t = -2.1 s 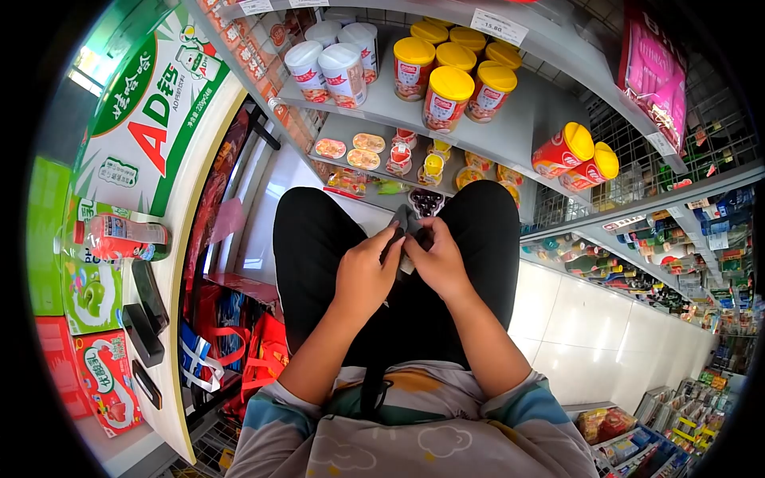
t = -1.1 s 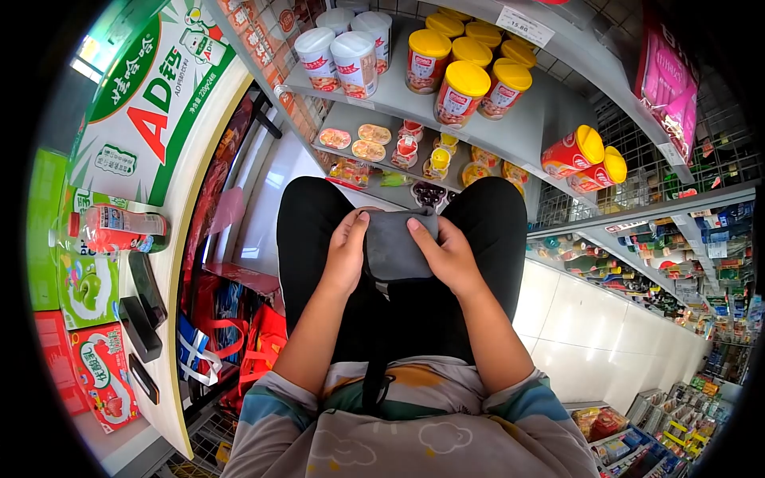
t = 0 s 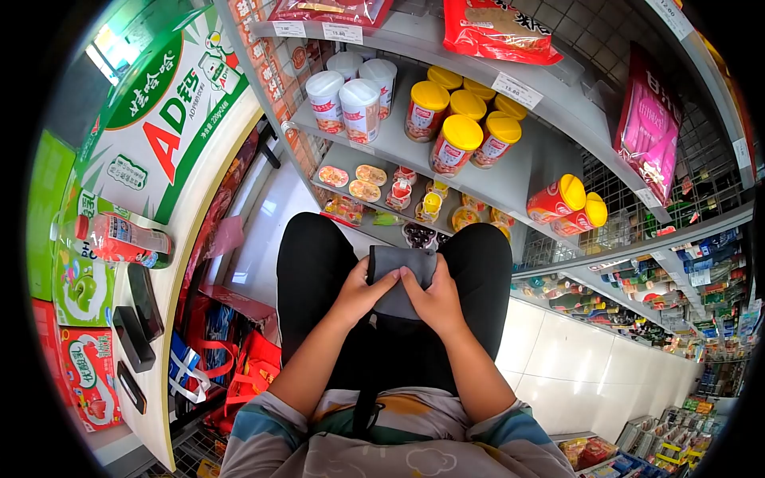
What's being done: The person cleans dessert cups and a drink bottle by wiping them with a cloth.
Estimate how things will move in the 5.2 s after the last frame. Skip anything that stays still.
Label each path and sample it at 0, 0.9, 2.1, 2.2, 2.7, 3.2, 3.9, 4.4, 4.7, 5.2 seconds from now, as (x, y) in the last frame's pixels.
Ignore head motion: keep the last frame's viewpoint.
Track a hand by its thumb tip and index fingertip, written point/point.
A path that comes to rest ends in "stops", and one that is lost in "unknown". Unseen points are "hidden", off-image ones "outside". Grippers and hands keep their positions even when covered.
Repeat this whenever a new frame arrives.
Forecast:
gray and purple cloth: (400, 278) (400, 279) (400, 280) (400, 280) (399, 280) (399, 281) (399, 281) (397, 280) (395, 277) (410, 298)
left hand: (397, 272)/(395, 260) (394, 264)/(394, 257) (394, 265)/(394, 259) (394, 265)/(394, 259) (394, 265)/(395, 259) (392, 263)/(394, 259) (382, 255)/(392, 260) (376, 250)/(387, 258) (373, 250)/(385, 253) (389, 280)/(397, 280)
right hand: (405, 270)/(423, 253) (405, 271)/(420, 255) (405, 272)/(418, 261) (405, 273)/(418, 262) (405, 273)/(420, 261) (405, 273)/(419, 261) (404, 273)/(417, 261) (405, 274)/(415, 263) (409, 274)/(416, 262) (432, 286)/(423, 278)

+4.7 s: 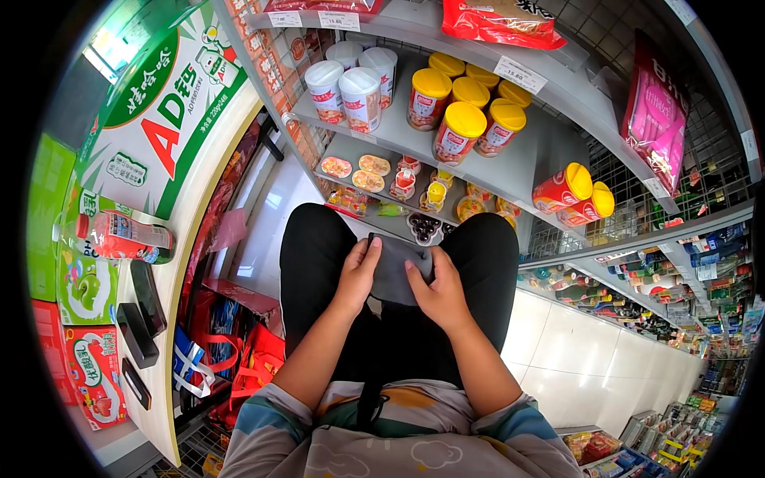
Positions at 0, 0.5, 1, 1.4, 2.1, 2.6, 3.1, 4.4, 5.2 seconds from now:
gray and purple cloth: (398, 268) (414, 289) (441, 311) (461, 284) (450, 244) (472, 283) (452, 390) (566, 337) (458, 325)
orange fruit jelly cup: (470, 208) (470, 208) (470, 208) (470, 208) (464, 211) (463, 233) (457, 328) (454, 322) (456, 319)
left hand: (376, 240)/(388, 244) (392, 271)/(400, 271) (422, 300)/(422, 299) (443, 304)/(441, 293) (459, 262)/(459, 252) (448, 277)/(443, 269) (453, 359)/(453, 297) (447, 336)/(453, 290) (447, 323)/(454, 296)
right hand: (412, 264)/(419, 253) (436, 277)/(426, 268) (446, 268)/(441, 282) (444, 242)/(453, 245) (444, 217)/(481, 202) (456, 233)/(477, 224) (489, 321)/(456, 310) (595, 330)/(600, 314) (451, 347)/(454, 324)

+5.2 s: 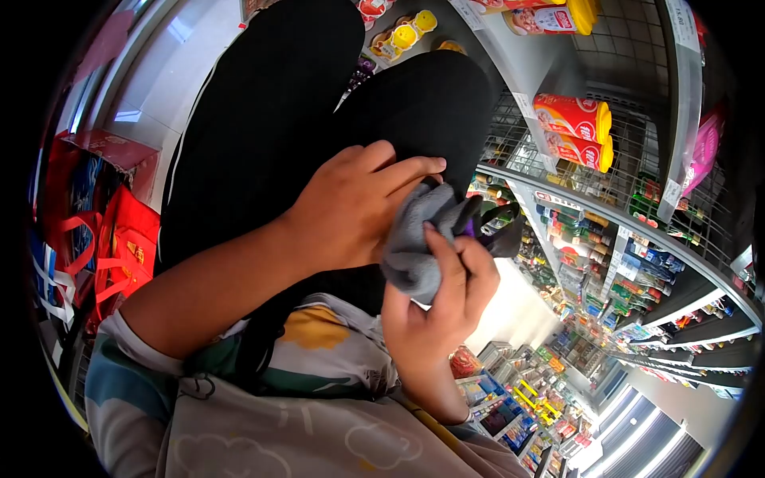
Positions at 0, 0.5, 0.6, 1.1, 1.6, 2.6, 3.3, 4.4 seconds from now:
gray and purple cloth: (433, 237) (461, 256) (477, 233) (462, 266) (485, 248) (493, 265) (483, 268) (444, 274)
orange fruit jelly cup: (420, 221) (422, 218) (423, 225) (426, 226) (447, 236) (453, 239) (453, 288) (405, 205)
left hand: (406, 224)/(429, 183) (410, 229)/(439, 174) (406, 239)/(437, 179) (396, 244)/(437, 187) (413, 258)/(452, 190) (417, 265)/(488, 199) (444, 290)/(464, 200) (374, 164)/(416, 136)
right hand: (407, 267)/(432, 236) (423, 275)/(454, 247) (444, 249)/(471, 220) (443, 270)/(449, 251) (411, 248)/(477, 215) (492, 275)/(485, 236) (486, 275)/(461, 224) (407, 295)/(426, 263)

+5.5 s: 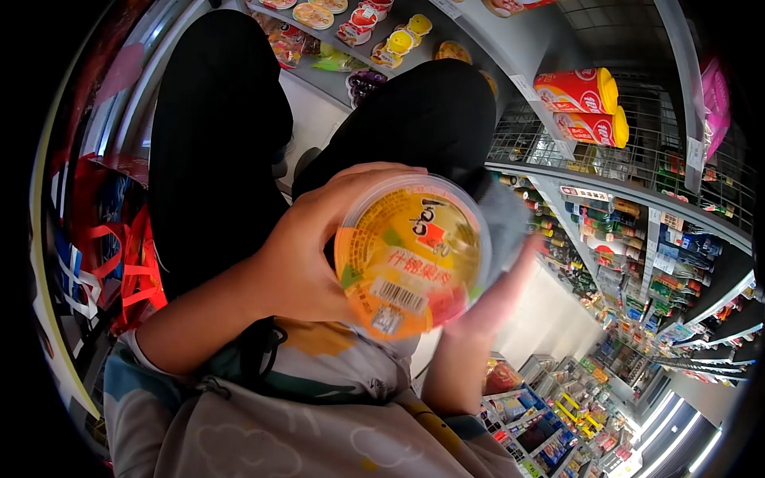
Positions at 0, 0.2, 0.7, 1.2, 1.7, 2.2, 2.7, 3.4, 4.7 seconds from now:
gray and purple cloth: (502, 227) (522, 244) (379, 245) (422, 219) (399, 315) (390, 327) (373, 301) (367, 299) (348, 239)
orange fruit jelly cup: (410, 256) (411, 248) (402, 274) (394, 298) (388, 217) (407, 239) (402, 222) (403, 220) (352, 134)
left hand: (398, 314)/(425, 187) (402, 304)/(426, 183) (388, 276)/(398, 169) (390, 329)/(418, 242) (392, 276)/(398, 158) (409, 294)/(429, 189) (405, 230)/(420, 178) (403, 221)/(420, 178) (332, 131)/(333, 165)
right hand: (539, 244)/(493, 194) (577, 264)/(548, 205) (372, 307)/(388, 268) (404, 264)/(425, 237) (432, 301)/(408, 310) (410, 236)/(390, 227) (426, 216)/(390, 211) (422, 216)/(389, 213) (378, 163)/(356, 171)

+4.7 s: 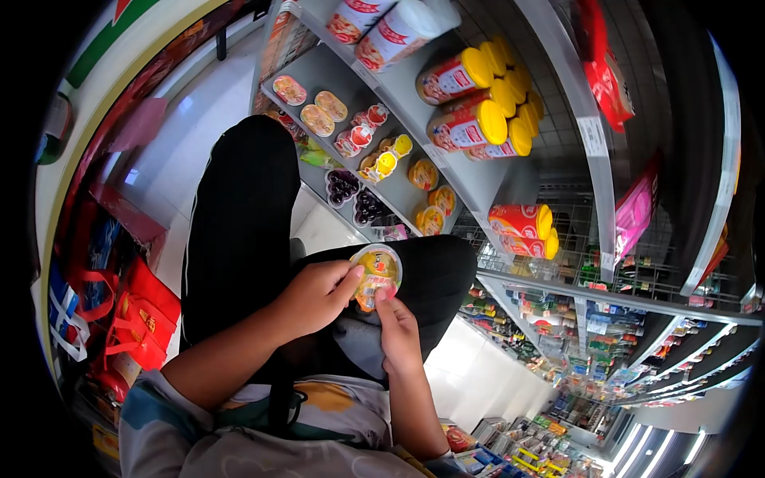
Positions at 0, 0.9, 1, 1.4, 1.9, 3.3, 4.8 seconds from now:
gray and purple cloth: (361, 339) (383, 239) (382, 235) (386, 236) (390, 240) (398, 250) (384, 288)
orange fruit jelly cup: (374, 275) (405, 198) stops
orange fruit jelly cup: (422, 174) (422, 174) (422, 174) (422, 174) (422, 174) (420, 172) (400, 276)
left hand: (361, 271)/(354, 290) (387, 282)/(373, 248) (388, 282)/(375, 248) (393, 280)/(382, 248) (393, 286)/(388, 255) (396, 260)/(388, 250) (405, 305)/(387, 267)
right hand: (384, 290)/(365, 291) (405, 205)/(396, 208) (407, 205)/(395, 208) (410, 212)/(398, 214) (408, 210)/(395, 215) (406, 172)/(430, 161) (415, 266)/(407, 258)

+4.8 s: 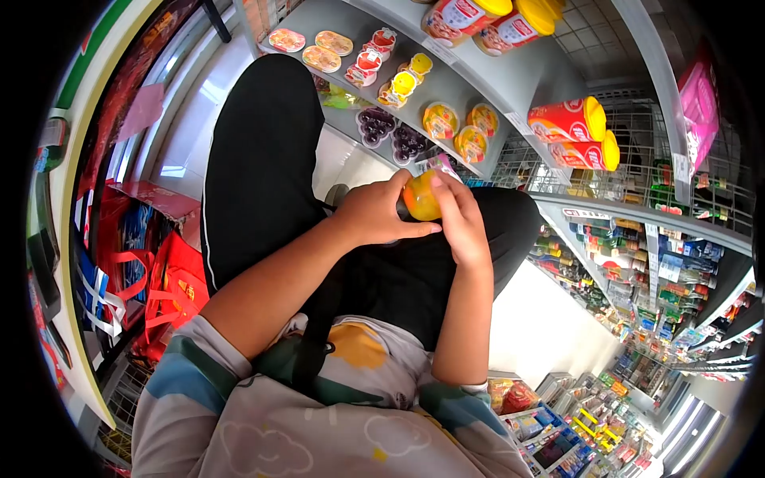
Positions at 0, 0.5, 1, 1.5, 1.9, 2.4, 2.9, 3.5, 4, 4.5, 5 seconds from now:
gray and purple cloth: (404, 213) (383, 246) (372, 190) (365, 180) (371, 177) (386, 184) (428, 182) (425, 180) (425, 191) (460, 160) (375, 161)
orange fruit jelly cup: (422, 196) (416, 201) (358, 131) (337, 123) (339, 122) (354, 126) (368, 137) (383, 152) (388, 163) (384, 171) hidden
left hand: (431, 231)/(407, 189) (421, 237)/(415, 192) (388, 137)/(386, 125) (360, 121)/(366, 118) (366, 121)/(366, 115) (391, 144)/(377, 119) (392, 157)/(372, 121) (401, 175)/(387, 129) (369, 127)/(404, 137) (373, 130)/(404, 145) (355, 136)/(383, 146)
right hand: (437, 181)/(433, 177) (454, 184)/(433, 169) (393, 189)/(388, 184) (379, 189)/(391, 168) (395, 178)/(403, 170) (387, 204)/(394, 194) (454, 161)/(443, 177) (451, 153)/(442, 147) (459, 153)/(438, 155) (451, 166)/(438, 176) (348, 200)/(370, 156)

